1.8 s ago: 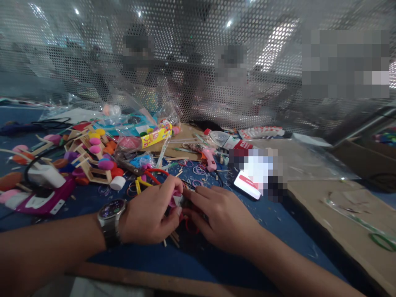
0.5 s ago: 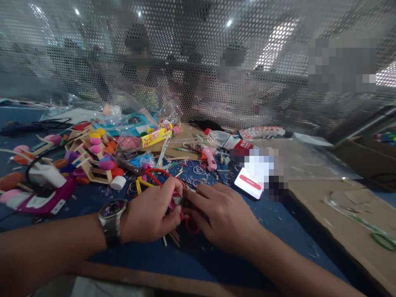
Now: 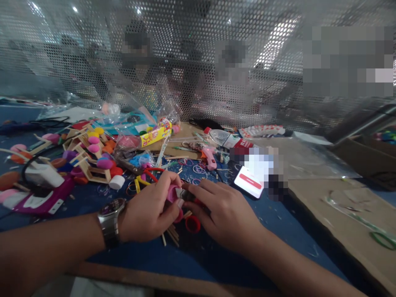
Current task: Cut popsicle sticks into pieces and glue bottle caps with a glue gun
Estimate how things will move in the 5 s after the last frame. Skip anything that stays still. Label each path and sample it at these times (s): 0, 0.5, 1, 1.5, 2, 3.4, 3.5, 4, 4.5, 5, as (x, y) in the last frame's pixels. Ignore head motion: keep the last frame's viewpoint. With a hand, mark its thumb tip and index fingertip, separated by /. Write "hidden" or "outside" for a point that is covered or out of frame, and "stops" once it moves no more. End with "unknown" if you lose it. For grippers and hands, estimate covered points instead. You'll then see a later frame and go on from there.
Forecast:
pink bottle cap: (173, 194) (175, 191) (177, 193) (176, 193) (173, 198) (185, 203) (186, 203) (186, 200) (173, 176) (172, 171)
red utility knife: (197, 200) (198, 199) (199, 200) (200, 201) (201, 201) (215, 208) (216, 207) (210, 206) (212, 189) (203, 187)
left hand: (180, 200)/(179, 189) (179, 198)/(183, 185) (182, 198)/(181, 196) (182, 198)/(180, 197) (183, 206)/(184, 196) (191, 215)/(190, 193) (191, 215)/(190, 194) (188, 211)/(191, 195) (175, 182)/(179, 170) (177, 178)/(178, 164)
right hand: (186, 201)/(183, 190) (187, 198)/(185, 188) (187, 201)/(182, 190) (186, 201)/(182, 191) (189, 199)/(183, 188) (202, 202)/(193, 201) (202, 202)/(194, 202) (200, 200)/(196, 205) (197, 185)/(196, 185) (197, 188)/(191, 175)

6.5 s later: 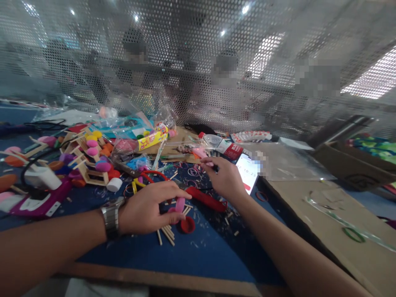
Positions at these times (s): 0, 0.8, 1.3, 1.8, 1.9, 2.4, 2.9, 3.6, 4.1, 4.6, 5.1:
pink bottle cap: (180, 205) (174, 190) (167, 183) (174, 186) (174, 184) (170, 174) (174, 181) (179, 192) (182, 196) (181, 190) (176, 183)
pink glue gun: (200, 155) (235, 146) (234, 153) (220, 165) (221, 164) (220, 179) (215, 180) (221, 175) (214, 181) (229, 172) (226, 174)
left hand: (186, 219)/(191, 199) (177, 197)/(184, 180) (176, 188)/(172, 176) (179, 193)/(179, 180) (179, 192)/(178, 175) (175, 181)/(174, 168) (178, 191)/(176, 175) (180, 200)/(183, 187) (186, 206)/(184, 188) (181, 198)/(185, 183) (180, 193)/(176, 175)
right hand: (203, 163)/(199, 162) (216, 159)/(222, 153) (215, 161)/(218, 165) (203, 169)/(205, 175) (202, 170)/(204, 172) (202, 184)/(196, 176) (200, 183)/(197, 179) (197, 182)/(196, 181) (185, 200)/(183, 184) (201, 176)/(200, 177) (201, 181)/(205, 178)

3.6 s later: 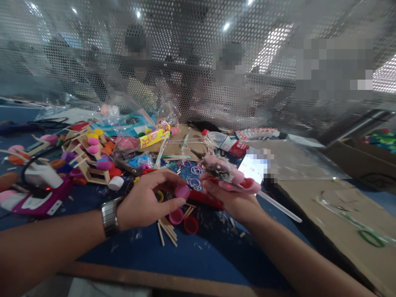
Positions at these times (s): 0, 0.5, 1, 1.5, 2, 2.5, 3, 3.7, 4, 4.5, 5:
pink bottle cap: (182, 191) (185, 195) (183, 190) (178, 182) stops
pink glue gun: (228, 175) (219, 181) (231, 171) (229, 174) (227, 176) (224, 178) (222, 180) (222, 182) stops
left hand: (183, 200)/(185, 186) (189, 206)/(187, 187) (184, 198)/(188, 182) (182, 192)/(179, 174) (180, 192)/(178, 175) (182, 198)/(179, 177) stops
right hand: (200, 181)/(199, 179) (187, 200)/(185, 183) (204, 174)/(204, 176) (205, 180)/(209, 177) (207, 185)/(212, 178) (203, 187)/(210, 178) (203, 187)/(209, 180) (201, 187)/(209, 182) (201, 188)/(208, 183) stops

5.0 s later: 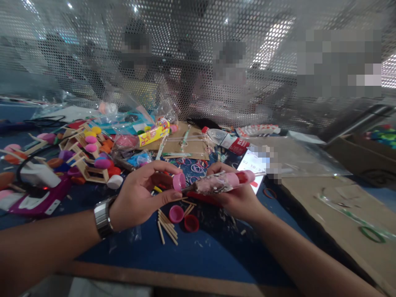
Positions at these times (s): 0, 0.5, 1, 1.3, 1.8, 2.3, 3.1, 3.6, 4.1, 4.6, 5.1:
right hand: (200, 188)/(210, 182) (203, 187)/(210, 180) (202, 187)/(211, 181) (201, 187)/(210, 181) (201, 184)/(209, 179) (203, 183)/(209, 179) (203, 183)/(209, 178) (203, 182)/(208, 178) (206, 182)/(208, 179) stops

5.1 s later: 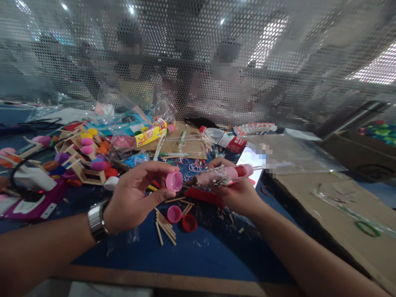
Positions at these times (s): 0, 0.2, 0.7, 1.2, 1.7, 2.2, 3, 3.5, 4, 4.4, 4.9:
pink bottle cap: (174, 181) (174, 182) (174, 182) (175, 183) (175, 185) (176, 186) (177, 189) stops
left hand: (176, 192)/(176, 172) (176, 192)/(176, 172) (176, 193)/(177, 173) (177, 194)/(176, 174) (176, 196)/(178, 175) (176, 196)/(179, 176) (176, 198)/(178, 179) stops

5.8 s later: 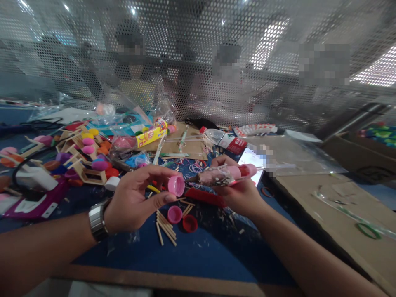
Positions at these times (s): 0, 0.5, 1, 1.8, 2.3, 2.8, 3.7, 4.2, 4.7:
pink bottle cap: (176, 186) (167, 168) (159, 156) (163, 159) (176, 180) (179, 184) (179, 181) stops
pink bottle cap: (175, 214) (175, 214) (175, 214) (175, 212) (187, 190) (193, 177) (203, 170) (202, 170) hidden
pink glue gun: (223, 175) (222, 178) (196, 224) (188, 224) (210, 190) (217, 175) (225, 158) (222, 161) hidden
left hand: (175, 195)/(178, 175) (170, 177)/(165, 161) (165, 163)/(156, 150) (167, 165)/(161, 154) (180, 189)/(177, 174) (182, 192)/(180, 178) (184, 189)/(179, 176) (184, 187)/(179, 171) (187, 188)/(182, 172)
right hand: (207, 179)/(203, 180) (203, 188)/(209, 178) (184, 224)/(172, 209) (180, 225)/(169, 202) (195, 208)/(193, 171) (196, 191)/(198, 164) (208, 171)/(198, 165) (201, 175)/(208, 183) unknown

